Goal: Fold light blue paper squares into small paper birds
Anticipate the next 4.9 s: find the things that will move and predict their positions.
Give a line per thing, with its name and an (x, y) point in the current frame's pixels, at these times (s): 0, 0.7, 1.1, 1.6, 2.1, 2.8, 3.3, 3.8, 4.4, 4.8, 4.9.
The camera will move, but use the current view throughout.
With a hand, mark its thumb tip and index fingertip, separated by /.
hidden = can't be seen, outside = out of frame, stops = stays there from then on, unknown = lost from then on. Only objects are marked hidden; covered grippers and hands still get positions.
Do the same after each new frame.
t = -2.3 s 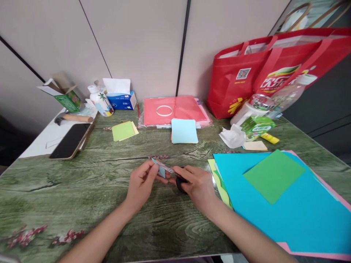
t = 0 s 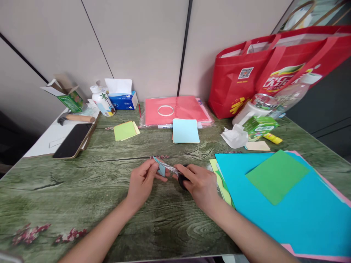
small folded light blue paper bird: (161, 169) (163, 171) (163, 171) (164, 173) (165, 174) (167, 176) (167, 176) (167, 176) (168, 178) (164, 178) (164, 178)
left hand: (162, 163)/(165, 168) (162, 165)/(165, 171) (163, 165)/(166, 171) (163, 165)/(168, 174) (164, 166)/(168, 176) (165, 169)/(169, 177) (165, 169)/(168, 178) (165, 169)/(168, 179) (165, 170)/(168, 180) (165, 169)/(168, 175) (165, 169)/(168, 174)
right hand: (185, 173)/(176, 169) (188, 176)/(175, 170) (189, 177)/(176, 171) (187, 176)/(175, 169) (183, 175)/(175, 168) (184, 174)/(175, 168) (184, 174)/(175, 168) (180, 174)/(174, 169) (185, 175)/(176, 171) (174, 175)/(175, 169) (177, 172)/(177, 162)

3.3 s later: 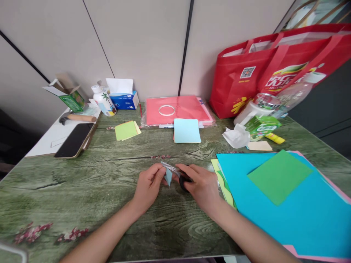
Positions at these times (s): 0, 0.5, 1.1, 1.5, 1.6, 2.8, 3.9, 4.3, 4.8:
black-handled scissors: (178, 172) (178, 172) (179, 174) (183, 171) (184, 169) (218, 146) stops
small folded light blue paper bird: (168, 175) (168, 176) (170, 178) (166, 177) (166, 178) (174, 179) (152, 139) (152, 134) (152, 134)
light blue paper square: (187, 131) (187, 131) (187, 131) (187, 131) (187, 131) (187, 131) (187, 131) (187, 129) (193, 138)
left hand: (167, 168)/(170, 177) (167, 169)/(169, 178) (167, 170)/(169, 180) (167, 169)/(169, 175) (167, 169)/(169, 173) (172, 180)/(170, 171) (152, 147)/(153, 144) (182, 182)/(179, 167) (183, 161)/(184, 159)
right hand: (185, 174)/(177, 168) (182, 174)/(176, 168) (186, 175)/(177, 171) (176, 174)/(176, 169) (179, 171)/(179, 162) (176, 168)/(176, 169) (186, 152)/(185, 144) (196, 147)/(189, 140) (196, 148)/(196, 147)

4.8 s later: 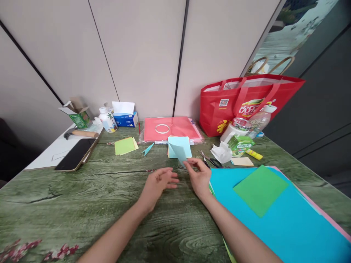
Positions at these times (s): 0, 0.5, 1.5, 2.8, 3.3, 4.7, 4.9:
light blue paper square: (181, 151) (161, 169) (170, 170) (168, 169) (169, 169) (171, 166) (170, 166)
left hand: (174, 171)/(176, 171) (156, 163)/(159, 158) (166, 170)/(165, 168) (165, 168)/(165, 167) (164, 168)/(165, 167) (163, 166)/(161, 164) (162, 165)/(161, 163)
right hand: (187, 162)/(187, 161) (169, 183)/(167, 184) (174, 174)/(175, 170) (174, 175)/(174, 170) (175, 174)/(175, 169) (181, 168)/(182, 166) (181, 168)/(181, 167)

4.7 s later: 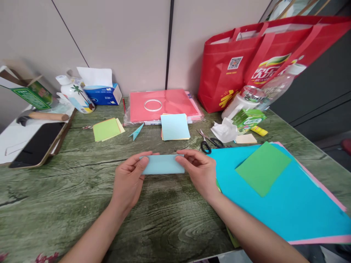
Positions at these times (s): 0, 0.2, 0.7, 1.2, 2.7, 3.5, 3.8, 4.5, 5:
left hand: (152, 158)/(151, 153) (152, 157)/(151, 152) (151, 156)/(146, 157) (150, 163)/(149, 165) (150, 166)/(157, 167) (158, 172)/(161, 171) (160, 173)/(160, 173) (161, 178)/(162, 171) (161, 179)/(161, 170)
right hand: (177, 157)/(178, 154) (177, 157)/(177, 156) (175, 157)/(177, 156) (170, 160)/(172, 162) (170, 162)/(167, 163) (165, 169)/(165, 167) (164, 172)/(165, 171) (164, 177)/(168, 175) (173, 176)/(176, 174)

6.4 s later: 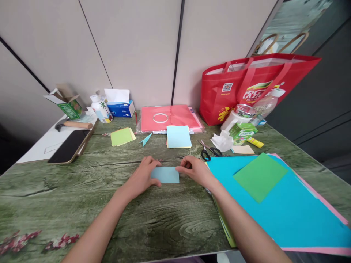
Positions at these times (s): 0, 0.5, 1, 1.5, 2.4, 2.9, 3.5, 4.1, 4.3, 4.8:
light blue paper square: (165, 175) (167, 176) (175, 168) (165, 168) (168, 164) (167, 167) stops
left hand: (160, 183)/(164, 167) (160, 171)/(162, 176) (158, 162)/(157, 147) (165, 166)/(165, 165) (159, 177)/(165, 150) (165, 167)/(163, 164) (162, 162)/(161, 162) (159, 161)/(161, 159) stops
right hand: (176, 169)/(181, 169) (175, 163)/(174, 170) (169, 171)/(168, 166) (170, 171)/(166, 167) (173, 166)/(175, 166) (172, 166)/(176, 156) (174, 165)/(177, 162) stops

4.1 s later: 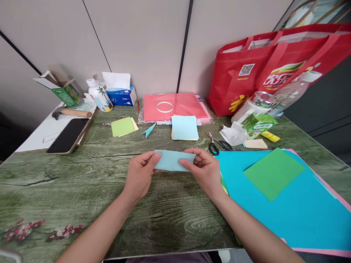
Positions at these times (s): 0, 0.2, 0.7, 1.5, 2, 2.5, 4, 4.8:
light blue paper square: (174, 161) (175, 160) (175, 161) (174, 159) (174, 159) (173, 159) (170, 169) (172, 168)
left hand: (165, 154)/(166, 152) (165, 154)/(166, 151) (164, 154)/(166, 151) (163, 153)/(164, 151) (163, 153)/(164, 152) (161, 153)/(163, 150) (170, 163)/(171, 158) (170, 163)/(172, 158)
right hand: (181, 160)/(184, 154) (181, 160)/(184, 154) (181, 160)/(185, 155) (186, 155)/(185, 154) (186, 155)/(186, 153) (185, 155)/(185, 154) (179, 161)/(179, 160) (181, 159)/(180, 159)

